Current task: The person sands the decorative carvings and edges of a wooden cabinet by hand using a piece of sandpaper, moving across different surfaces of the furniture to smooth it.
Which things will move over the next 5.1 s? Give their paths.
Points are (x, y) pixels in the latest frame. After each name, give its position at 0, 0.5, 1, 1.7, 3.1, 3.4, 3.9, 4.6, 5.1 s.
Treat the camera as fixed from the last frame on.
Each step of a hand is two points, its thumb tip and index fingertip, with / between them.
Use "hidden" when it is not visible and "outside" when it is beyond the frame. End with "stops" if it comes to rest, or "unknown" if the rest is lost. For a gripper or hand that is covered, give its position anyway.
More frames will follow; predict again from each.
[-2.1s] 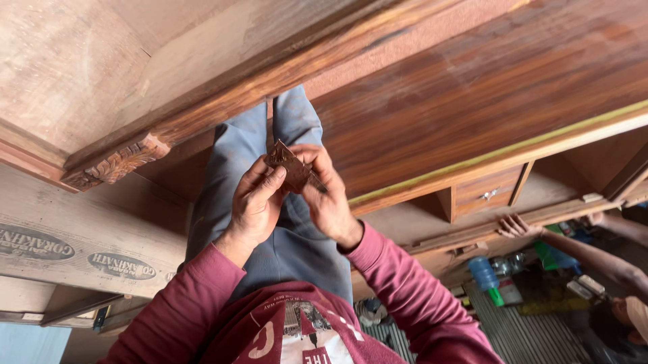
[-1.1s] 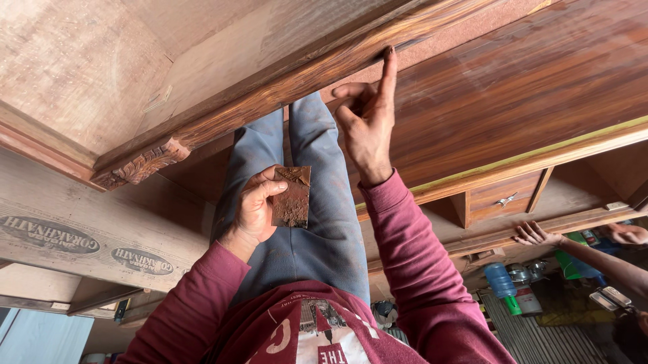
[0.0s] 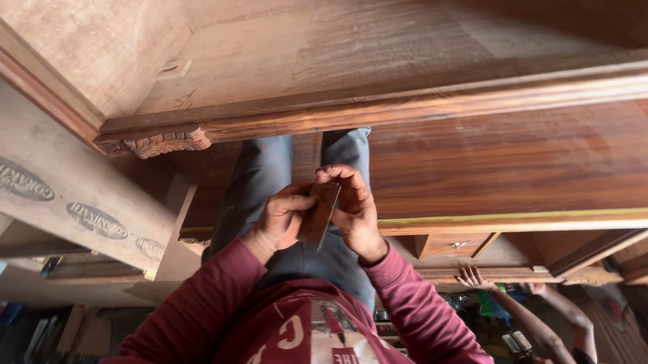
small brown piece of sandpaper: (321, 214) (366, 187) (372, 194) (359, 193) (335, 81) (322, 88) (325, 95) (349, 190) (340, 183)
left hand: (309, 199)/(324, 186) (354, 204)/(359, 202) (374, 248)/(351, 249) (353, 244)/(352, 242) (340, 241)/(339, 242) (341, 238)/(340, 240) (342, 235)/(342, 236) (342, 231)/(341, 230) (323, 233)/(322, 231)
right hand: (326, 215)/(326, 175) (386, 211)/(364, 165) (388, 207)/(363, 176) (375, 209)/(348, 176) (349, 62)/(345, 64) (348, 69)/(336, 94) (347, 83)/(359, 93) (372, 196)/(347, 183) (358, 194)/(335, 172)

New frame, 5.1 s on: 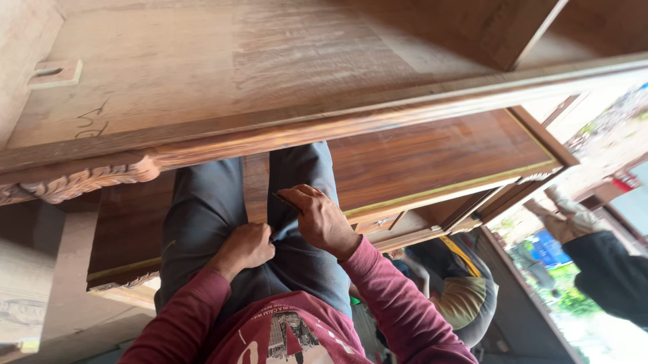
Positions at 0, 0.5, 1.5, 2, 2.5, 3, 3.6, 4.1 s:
small brown piece of sandpaper: (287, 200) (309, 201) (335, 184) (390, 133) (369, 146) (329, 140) (281, 154) (284, 194)
left hand: (268, 245)/(265, 242) (264, 241)/(264, 237) (216, 220)/(180, 186) (218, 223)/(181, 178) (217, 220)/(181, 178) (217, 216)/(180, 175) (224, 213)/(187, 174) (222, 210)/(189, 172)
right hand: (306, 208)/(280, 190) (326, 214)/(301, 188) (342, 196)/(341, 163) (401, 145)/(402, 121) (385, 144)/(384, 122) (341, 155)/(388, 102) (301, 169)/(336, 104) (307, 206)/(318, 138)

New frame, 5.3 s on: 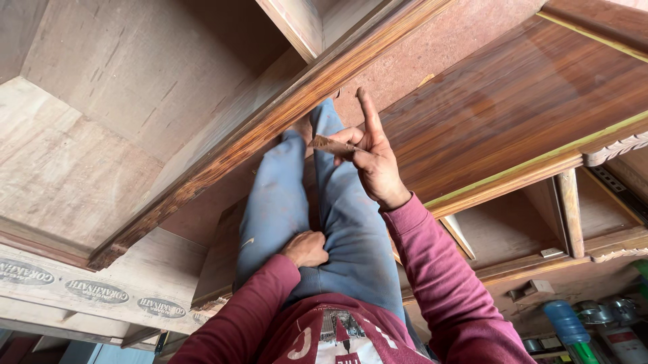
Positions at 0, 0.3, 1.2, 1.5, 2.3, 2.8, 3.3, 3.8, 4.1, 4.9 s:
small brown piece of sandpaper: (334, 147) (337, 109) (305, 136) (308, 167) (359, 96) (375, 121) (375, 94) (380, 89) (392, 117) (399, 79)
left hand: (320, 254)/(318, 250) (326, 253)/(322, 250) (334, 245)/(329, 243) (334, 241)/(329, 238) (326, 59)/(323, 64) (327, 44)/(326, 49) (361, 7)/(351, 28) (355, 0)/(355, 11) (362, 12)/(354, 25) (328, 37)/(317, 58)
right hand: (352, 157)/(366, 88) (354, 122)/(383, 53) (326, 142)/(348, 78) (328, 164)/(315, 116) (379, 105)/(408, 34) (398, 120)/(388, 55) (398, 100)/(413, 19) (396, 95)/(423, 19) (413, 113)/(393, 54) (419, 91)/(449, 6)

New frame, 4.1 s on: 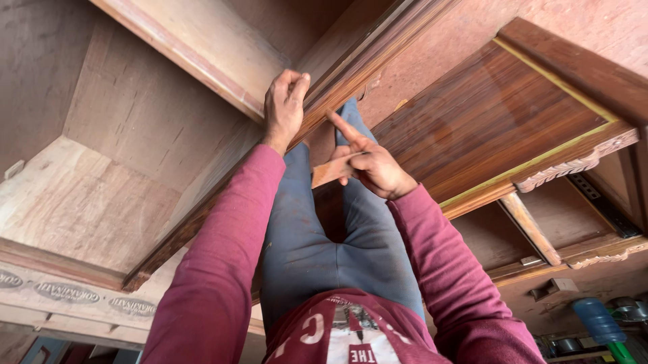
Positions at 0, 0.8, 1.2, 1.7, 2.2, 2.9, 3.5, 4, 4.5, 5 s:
small brown piece of sandpaper: (334, 169) (336, 136) (330, 163) (353, 133) outside outside outside (415, 15) (413, 73) (451, 48)
left hand: (305, 75)/(302, 85) (279, 99)/(274, 115) (278, 98)/(274, 113) (281, 100)/(277, 114) (285, 101)/(280, 112) (289, 96)/(285, 107) (287, 96)/(282, 107) (285, 94)/(282, 106) (287, 90)/(283, 102) (289, 81)/(283, 94)
right hand: (350, 167)/(332, 112) (356, 144)/(372, 70) (345, 158)/(338, 98) (373, 132)/(353, 110) (418, 42)/(394, 6) (411, 22)/outside (402, 4)/outside (411, 20)/outside (416, 118)/(401, 66) (450, 69)/(468, 18)

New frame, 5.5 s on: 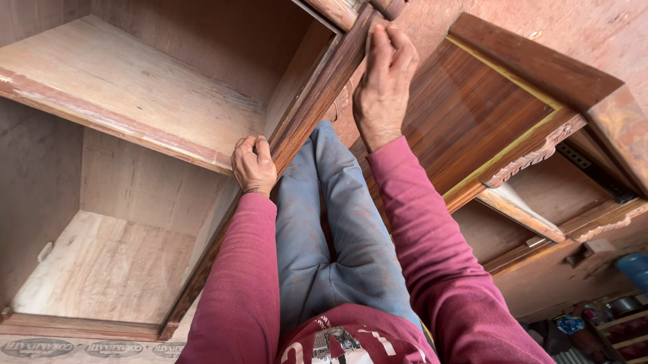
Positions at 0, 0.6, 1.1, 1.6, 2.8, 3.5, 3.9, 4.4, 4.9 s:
small brown piece of sandpaper: (372, 35) hidden hidden (370, 76) hidden hidden hidden hidden hidden
left hand: (262, 137)/(261, 146) (260, 130)/(261, 140) (261, 128)/(261, 139) (260, 126)/(259, 138) (259, 124)/(258, 137) stops
right hand: (377, 62)/(382, 28) (396, 77)/(388, 31) (396, 75)/(387, 22) (388, 84)/(380, 16) (409, 43)/outside (398, 62)/(387, 7) (388, 71)/(384, 5) (392, 60)/outside (388, 76)/(383, 17)

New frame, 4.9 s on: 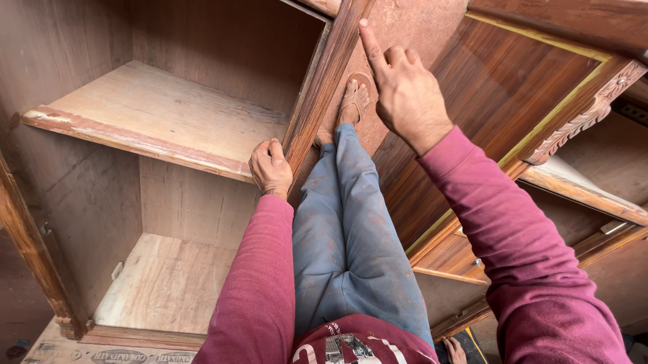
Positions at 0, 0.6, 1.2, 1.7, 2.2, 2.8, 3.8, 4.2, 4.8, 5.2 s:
small brown piece of sandpaper: hidden hidden hidden hidden (380, 52) (392, 37) hidden hidden (356, 57) (353, 60)
right hand: (390, 73)/(370, 19) (377, 54)/outside (381, 38)/outside (390, 29)/outside (392, 53)/(380, 19) (380, 67)/(365, 25) (379, 42)/outside (376, 15)/outside (372, 60)/outside (383, 65)/outside

